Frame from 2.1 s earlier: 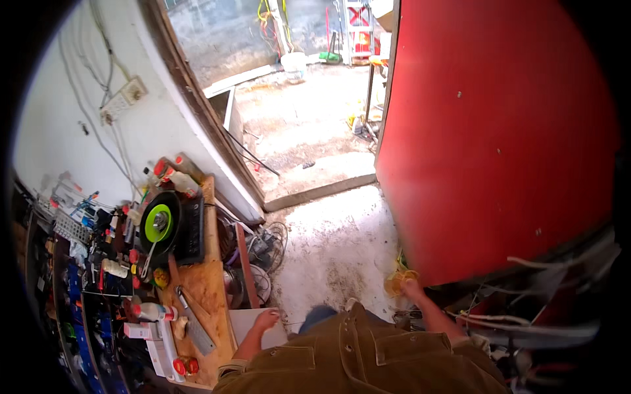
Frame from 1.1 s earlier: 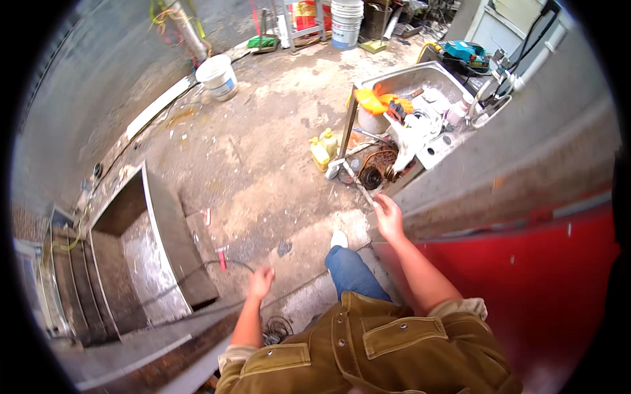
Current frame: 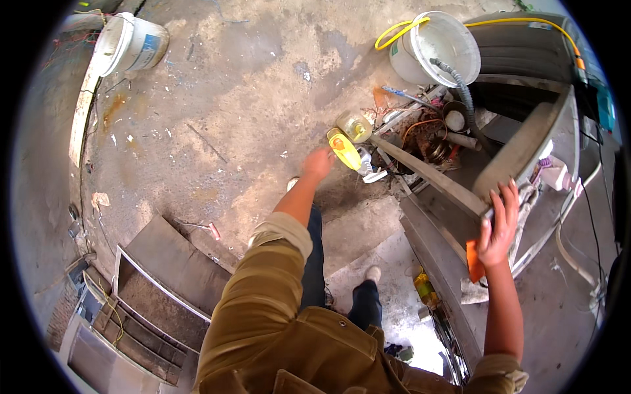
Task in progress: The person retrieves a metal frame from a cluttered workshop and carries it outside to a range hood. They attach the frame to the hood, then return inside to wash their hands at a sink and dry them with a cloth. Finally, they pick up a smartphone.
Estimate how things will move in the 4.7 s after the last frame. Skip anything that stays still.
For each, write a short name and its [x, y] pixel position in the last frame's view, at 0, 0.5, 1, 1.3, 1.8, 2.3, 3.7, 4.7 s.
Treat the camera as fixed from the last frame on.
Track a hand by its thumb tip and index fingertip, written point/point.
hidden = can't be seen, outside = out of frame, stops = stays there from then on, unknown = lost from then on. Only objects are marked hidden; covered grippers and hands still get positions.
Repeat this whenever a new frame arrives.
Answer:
left hand: [333, 156]/[328, 152] [343, 149]/[335, 154] [285, 133]/[308, 140] [206, 197]/[222, 212] [246, 366]/[252, 367] [242, 383]/[246, 383] outside [185, 385]/[191, 387]
right hand: [488, 216]/[495, 192] [485, 224]/[493, 200] [488, 218]/[495, 196] [490, 211]/[496, 189] [486, 166]/[493, 145] [155, 295]/[151, 283] outside [182, 389]/[191, 392]

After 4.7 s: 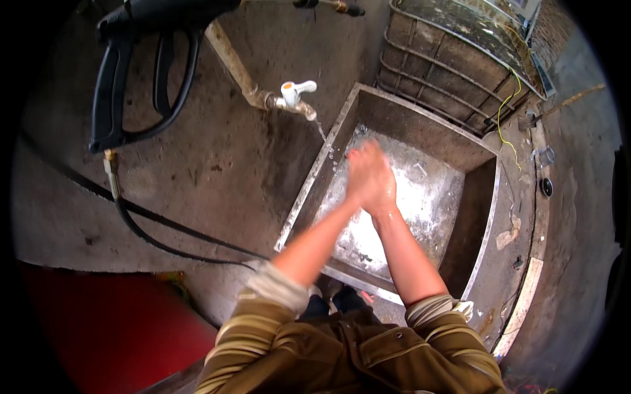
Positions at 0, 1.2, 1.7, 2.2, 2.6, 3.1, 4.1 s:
left hand: [381, 159]/[366, 140] [358, 156]/[359, 158] [354, 164]/[354, 153] [337, 156]/[351, 155] [342, 171]/[346, 158] [347, 171]/[348, 154] [333, 161]/[349, 148]
right hand: [389, 153]/[363, 144] [371, 175]/[351, 161] [377, 178]/[348, 167] [372, 186]/[345, 170] [371, 188]/[358, 162] unknown

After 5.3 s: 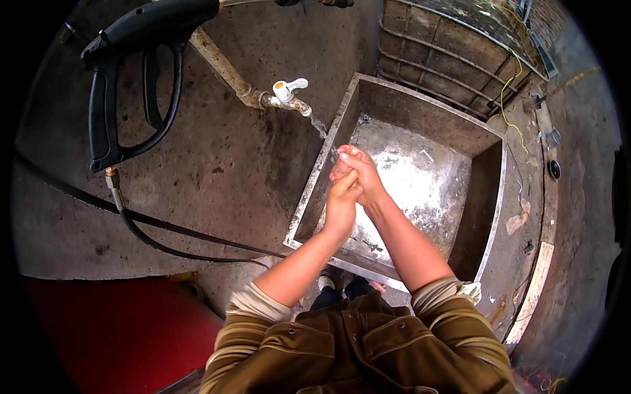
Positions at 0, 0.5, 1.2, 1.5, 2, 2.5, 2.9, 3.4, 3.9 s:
left hand: [357, 177]/[361, 158] [344, 159]/[338, 145] [323, 138]/[335, 134] [348, 159]/[357, 157] [348, 170]/[353, 163] [345, 171]/[349, 162] [337, 166]/[346, 160] [342, 179]/[347, 164] [334, 183]/[346, 169]
right hand: [344, 158]/[341, 152] [367, 154]/[330, 152] [385, 159]/[344, 155] unknown

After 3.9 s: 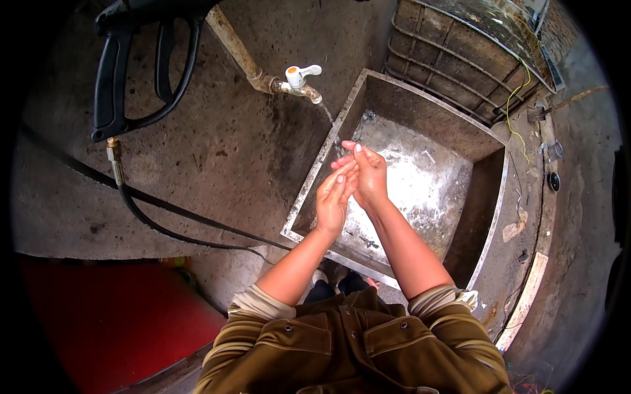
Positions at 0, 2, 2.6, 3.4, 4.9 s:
left hand: [340, 174]/[352, 161] [290, 88]/[292, 86] [285, 106]/[294, 106] [333, 112]/[348, 120] [356, 115]/[356, 115]
right hand: [356, 146]/[344, 146] [340, 106]/[316, 109] [347, 107]/[325, 108] [350, 110]/[325, 106] [302, 155]/[302, 154]

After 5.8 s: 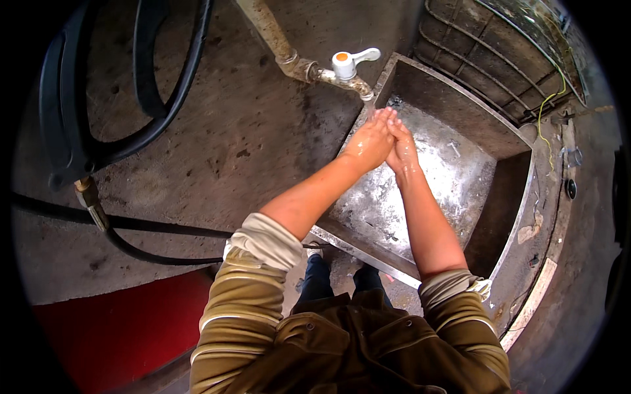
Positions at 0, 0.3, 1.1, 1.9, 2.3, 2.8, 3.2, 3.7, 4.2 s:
left hand: [387, 141]/[393, 121] [373, 153]/[377, 130] [355, 109]/[382, 109] [352, 116]/[384, 115] [339, 115]/[376, 112] [368, 123]/[376, 117] [403, 118]/[391, 97] [382, 123]/[364, 102] [381, 119]/[377, 106]
right hand: [389, 120]/[382, 114] [380, 112]/[367, 120] [403, 111]/[375, 107] [380, 109]/[373, 113] [382, 107]/[369, 105] [417, 105]/[376, 93] [406, 115]/[379, 100] [422, 119]/[384, 99] [427, 130]/[390, 108]

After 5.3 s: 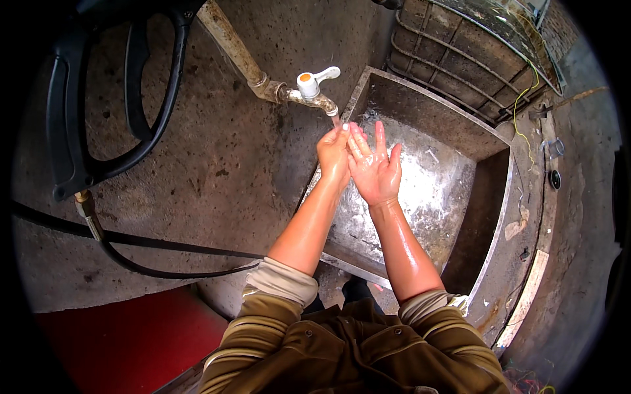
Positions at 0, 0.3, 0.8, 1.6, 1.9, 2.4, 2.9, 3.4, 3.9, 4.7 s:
white tap handle with orange dot: [314, 80] [314, 80] [314, 80] [314, 80] [314, 80] [314, 80] [314, 80] [320, 75] [350, 62] [350, 62]
left hand: [345, 126]/[356, 127] [345, 133]/[353, 126] [337, 130]/[350, 121] [360, 135]/[356, 132] [335, 107]/[350, 114] [365, 102]/[366, 100] [334, 126]/[338, 120] [303, 137]/[343, 132] [266, 298]/[280, 288] [241, 370]/[240, 368]
right hand: [403, 143]/[378, 122] [407, 143]/[385, 121] [400, 134]/[376, 114] [320, 107]/[318, 107] [342, 114]/[335, 114] [317, 165]/[309, 164] [344, 113]/[326, 118] [345, 73]/[349, 60] [471, 186]/[451, 181] [291, 281]/[289, 279]

